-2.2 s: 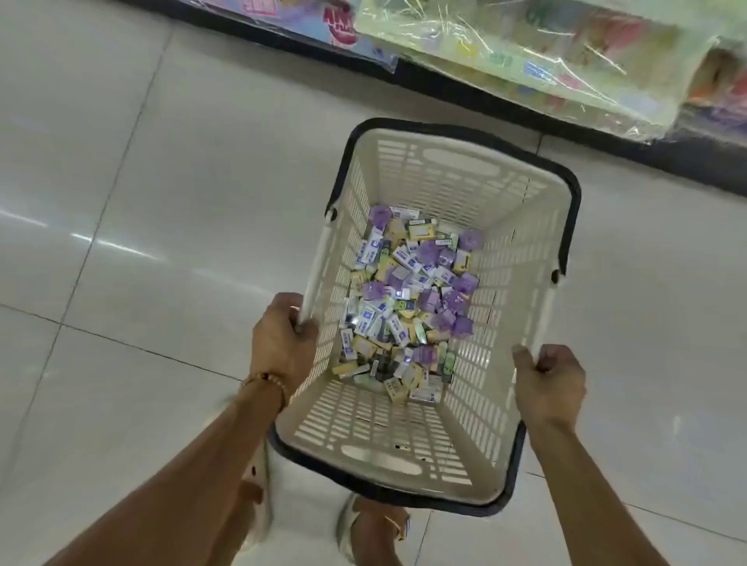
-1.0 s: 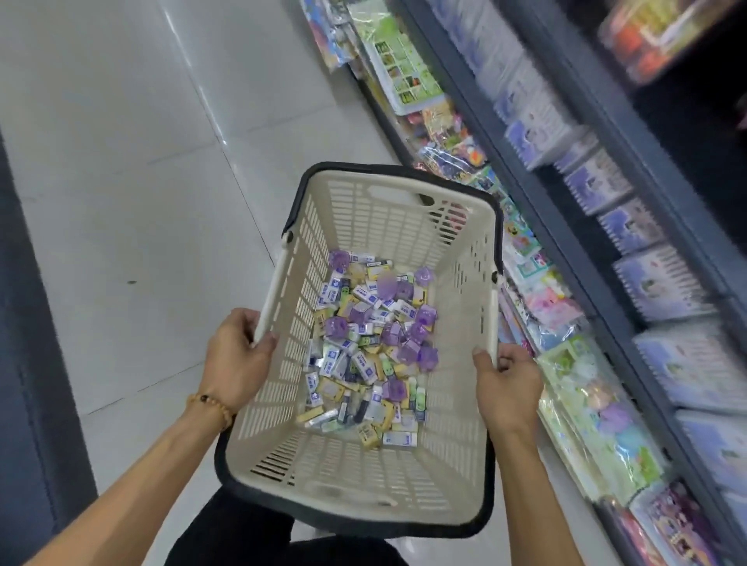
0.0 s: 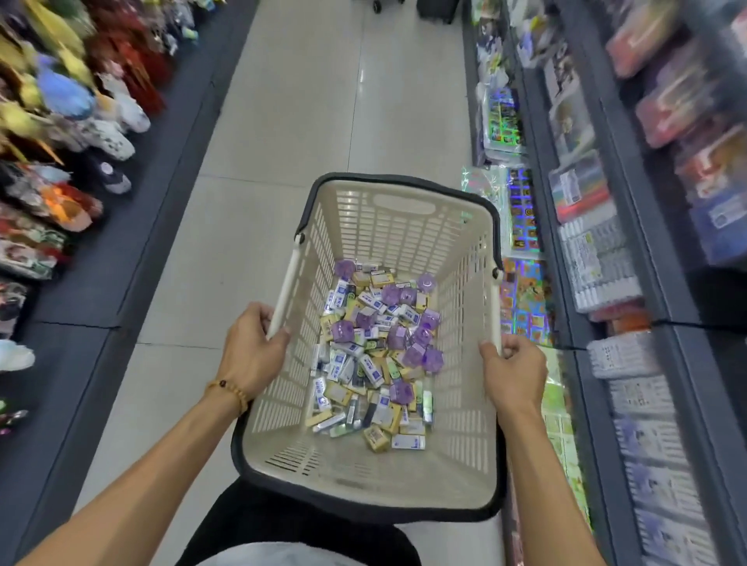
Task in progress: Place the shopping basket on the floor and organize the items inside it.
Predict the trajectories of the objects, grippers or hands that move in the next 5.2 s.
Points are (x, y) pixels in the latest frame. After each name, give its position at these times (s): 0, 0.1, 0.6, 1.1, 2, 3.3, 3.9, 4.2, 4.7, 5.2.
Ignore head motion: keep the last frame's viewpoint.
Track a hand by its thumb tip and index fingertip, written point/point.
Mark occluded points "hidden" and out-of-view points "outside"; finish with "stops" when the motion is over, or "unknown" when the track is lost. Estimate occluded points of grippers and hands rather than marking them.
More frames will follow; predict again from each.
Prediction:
beige shopping basket with black handles: (381, 348) (381, 294) (396, 107) (404, 2) outside outside outside stops
left hand: (288, 322)/(278, 322) (295, 258)/(287, 257) (338, 40)/(334, 34) outside outside outside outside outside outside outside
right hand: (484, 339)/(491, 340) (473, 274)/(479, 278) (466, 63)/(471, 69) outside outside outside outside outside outside outside

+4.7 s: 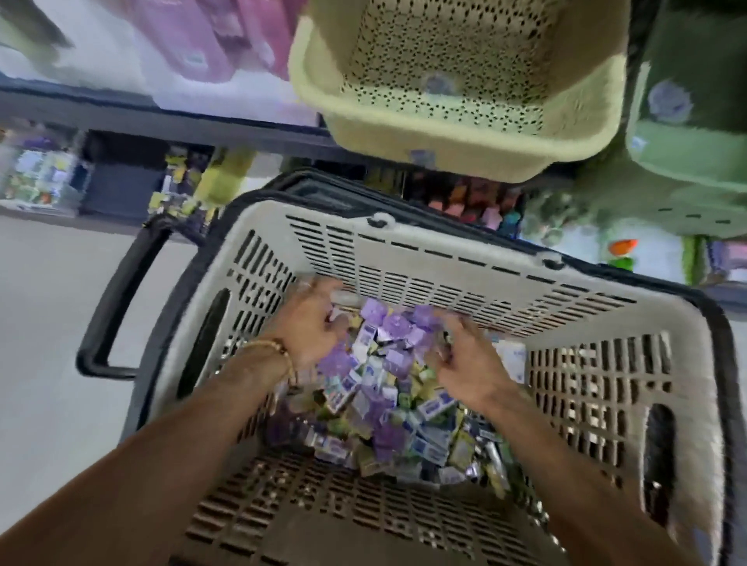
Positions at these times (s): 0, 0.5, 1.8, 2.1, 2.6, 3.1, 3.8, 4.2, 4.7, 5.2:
white and blue eraser: hidden hidden hidden hidden (394, 348) (394, 348) (383, 344) (380, 340) (365, 323) (343, 328)
left hand: (347, 315)/(343, 283) (369, 371)/(376, 313) (347, 406)/(362, 336) (346, 419)/(365, 374) (318, 437)/(349, 415) (352, 411)/(379, 353) (306, 378)/(313, 362) (328, 377)/(331, 359) (307, 330)/(316, 311) (325, 381)/(308, 338)
right hand: (428, 351)/(429, 316) (378, 369)/(389, 329) (361, 382)/(378, 356) (412, 422)/(402, 412) (418, 351)/(403, 322) (436, 406)/(441, 391) (389, 351)/(365, 317) (382, 347)/(376, 305) (369, 330)/(356, 297) (350, 329)/(340, 300)

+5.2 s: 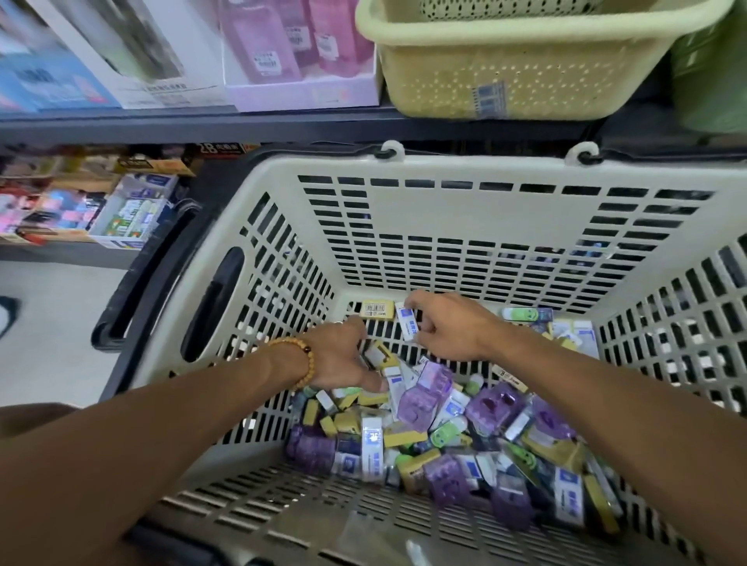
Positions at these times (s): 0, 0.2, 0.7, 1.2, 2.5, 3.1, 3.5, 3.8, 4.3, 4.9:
yellow eraser with barcode label: (377, 309) (377, 309) (377, 309) hidden (387, 312) (368, 310) (361, 309) (356, 308) (347, 307) (347, 307)
white and blue eraser: (407, 321) (400, 317) (400, 317) (400, 317) (400, 317) (379, 311) (377, 319) (372, 316) (363, 311) (363, 311)
yellow and white eraser: hidden hidden (406, 322) (392, 321) (392, 321) (392, 321) (381, 317) (369, 315) (381, 315) (381, 315)
green and navy eraser: hidden hidden hidden (362, 298) (405, 320) (405, 320) (405, 320) (376, 314) (397, 318) (397, 318)
green and navy eraser: hidden hidden hidden hidden (462, 335) (425, 323) (435, 322) (403, 317) (410, 322) (410, 322)
left hand: (388, 388)/(366, 344) (384, 399)/(374, 360) (358, 382)/(364, 364) (376, 323)/(374, 326) (390, 319)/(383, 301) (374, 331)/(378, 291) (395, 333)/(399, 296) (386, 329)/(393, 296) (440, 393)/(450, 349) (422, 400)/(437, 365)
right hand: (413, 334)/(401, 304) (371, 355)/(378, 339) (429, 321)/(428, 319) (399, 302)/(400, 304) (475, 329)/(476, 335) (415, 330)/(432, 323) (436, 326)/(448, 319) (411, 323)/(410, 316) (486, 366)/(461, 372) (471, 413)/(454, 376)

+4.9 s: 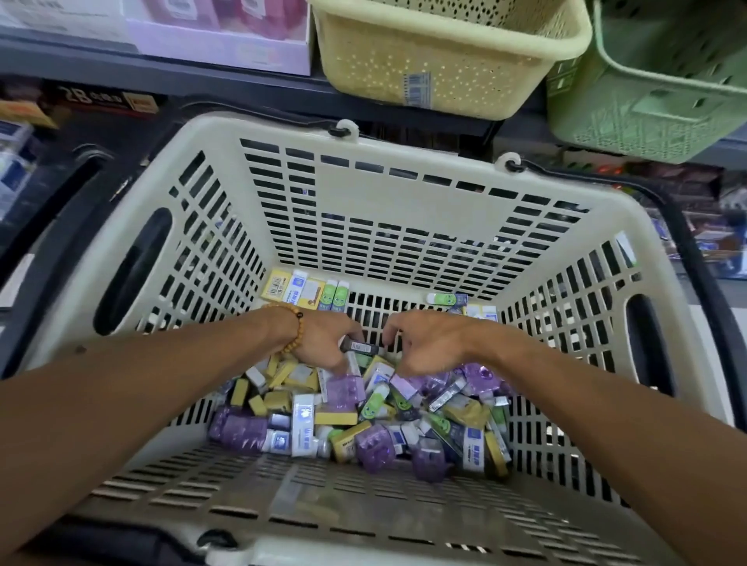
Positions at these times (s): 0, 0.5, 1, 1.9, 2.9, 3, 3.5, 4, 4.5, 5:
slim black and white eraser: (361, 347) (368, 348) (394, 325) (353, 309) hidden hidden (359, 304) (354, 301) (343, 303) (343, 303)
white and blue eraser: hidden hidden (397, 351) (373, 316) (381, 313) (389, 308) (388, 310) hidden hidden hidden
bunch of white and blue erasers: hidden (335, 342) (344, 353) (321, 350) (305, 307) (305, 306) (303, 302) (302, 297) (303, 291) (299, 281)
left hand: (352, 369)/(364, 337) (332, 389)/(356, 345) (359, 390)/(364, 368) (326, 357)/(325, 341) (318, 304)/(304, 288) (319, 302)/(305, 285) (315, 297)/(299, 282) (312, 292)/(298, 278) (311, 287)/(297, 271) (306, 274)/(292, 259)
right hand: (398, 375)/(380, 346) (380, 386)/(381, 366) (397, 334)/(388, 326) (378, 308)/(376, 299) (359, 322)/(356, 284) (362, 321)/(364, 283) (368, 324)/(368, 283) (361, 300)/(355, 289) (348, 310)/(361, 289) (330, 318)/(335, 280)

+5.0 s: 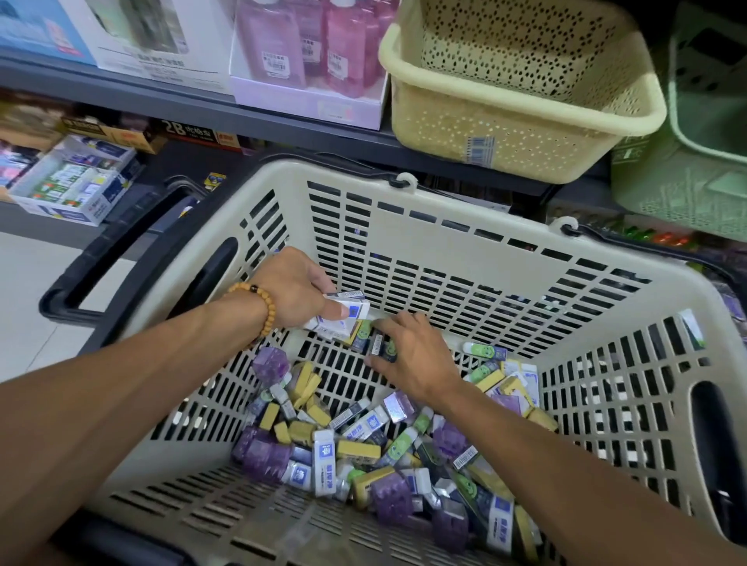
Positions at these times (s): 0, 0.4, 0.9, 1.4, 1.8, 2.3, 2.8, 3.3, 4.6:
white and blue eraser: hidden hidden hidden (430, 344) (420, 344) (418, 347) stops
bunch of white and blue erasers: (342, 316) (344, 311) (345, 309) (350, 305) (349, 301) (334, 325) (288, 364) (295, 352) (351, 335)
left hand: (350, 310)/(339, 294) (353, 308)/(342, 291) (354, 306)/(342, 290) (357, 306)/(342, 290) (356, 302)/(346, 289) (357, 322)/(346, 305) (313, 351)/(304, 331) (315, 333)/(306, 320) (342, 359)/(336, 340)
right hand: (365, 354)/(374, 317) (376, 361)/(389, 330) (377, 361)/(395, 314) (414, 350)/(449, 362) (415, 353)/(426, 331) (350, 314)/(347, 312) (328, 309)/(323, 302) (348, 313)/(344, 313) (364, 334)/(364, 344)

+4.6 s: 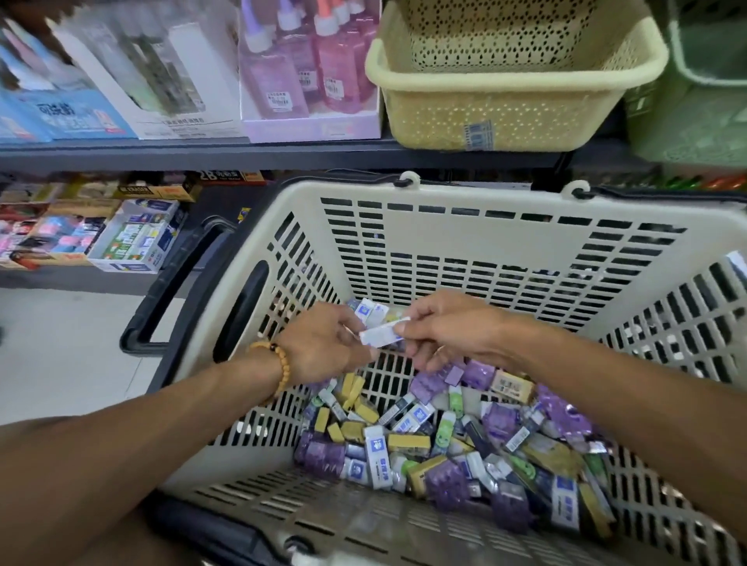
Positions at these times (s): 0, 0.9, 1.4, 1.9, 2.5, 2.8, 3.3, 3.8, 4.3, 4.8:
bunch of white and blue erasers: (383, 334) (481, 313) (481, 321) (482, 345) (439, 351) (390, 338) stops
bunch of green, white and yellow erasers: hidden hidden hidden (434, 460) (351, 337) (353, 317) (351, 301) (358, 313) (350, 301) (347, 281)
left hand: (377, 357)/(370, 340) (442, 515)/(450, 428) unknown
right hand: (396, 331)/(397, 341) (474, 300)/(480, 312) (472, 309)/(478, 319) (470, 330)/(481, 340) (438, 338)/(438, 350) (420, 330)/(409, 336) (438, 318)/(435, 325) (418, 317)/(403, 297) (440, 329)/(442, 340) (381, 286)/(377, 317)

